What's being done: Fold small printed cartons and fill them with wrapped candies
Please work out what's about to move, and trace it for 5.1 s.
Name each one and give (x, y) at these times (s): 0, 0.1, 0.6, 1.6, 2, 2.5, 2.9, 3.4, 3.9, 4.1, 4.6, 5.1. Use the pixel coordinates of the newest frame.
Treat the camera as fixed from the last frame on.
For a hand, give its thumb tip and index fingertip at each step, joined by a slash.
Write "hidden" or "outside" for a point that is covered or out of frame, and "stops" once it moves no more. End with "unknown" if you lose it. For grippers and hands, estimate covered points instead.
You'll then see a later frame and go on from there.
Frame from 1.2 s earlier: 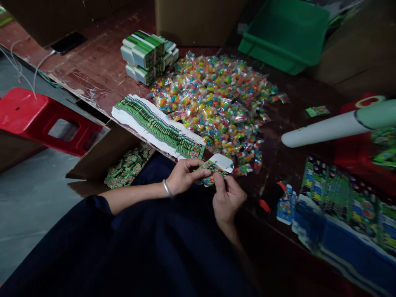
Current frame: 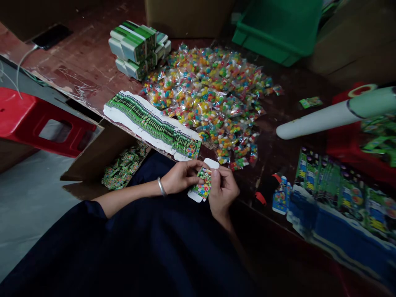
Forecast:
small green printed carton: (202, 182) (203, 183) (203, 176) (204, 177) (207, 164) (210, 170) (207, 164) (204, 171) (203, 170) (200, 172) hidden hidden
clear packet of colorful candies: hidden hidden hidden (229, 155) (241, 152) (220, 160) hidden hidden hidden hidden hidden hidden
left hand: (210, 186)/(210, 172) (209, 186)/(210, 174) (204, 177)/(204, 164) (205, 174)/(196, 157) (204, 174)/(196, 164) (210, 180)/(205, 170) (207, 174)/(205, 149) (208, 175)/(200, 156) (203, 176)/(206, 153) (201, 175)/(204, 160) (157, 158)/(161, 148) (194, 148)/(197, 158)
right hand: (214, 171)/(211, 173) (214, 173)/(212, 177) (210, 167)/(214, 169) (220, 156)/(220, 153) (246, 147)/(243, 150) (227, 155)/(225, 158) (222, 161)/(216, 156) (213, 163)/(218, 160) (209, 158)/(212, 163) (212, 160)/(206, 167) (187, 166)/(189, 155) (200, 176)/(192, 173)

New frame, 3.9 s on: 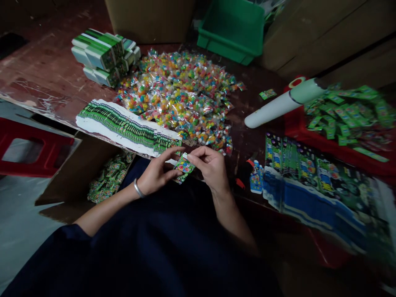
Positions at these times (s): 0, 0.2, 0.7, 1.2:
left hand: (184, 173)/(185, 151) (182, 172)/(184, 158) (139, 163)/(142, 152) (172, 148)/(177, 156)
right hand: (187, 154)/(191, 159) (190, 157)/(186, 164) (171, 166)/(171, 155) (182, 173)/(173, 171)

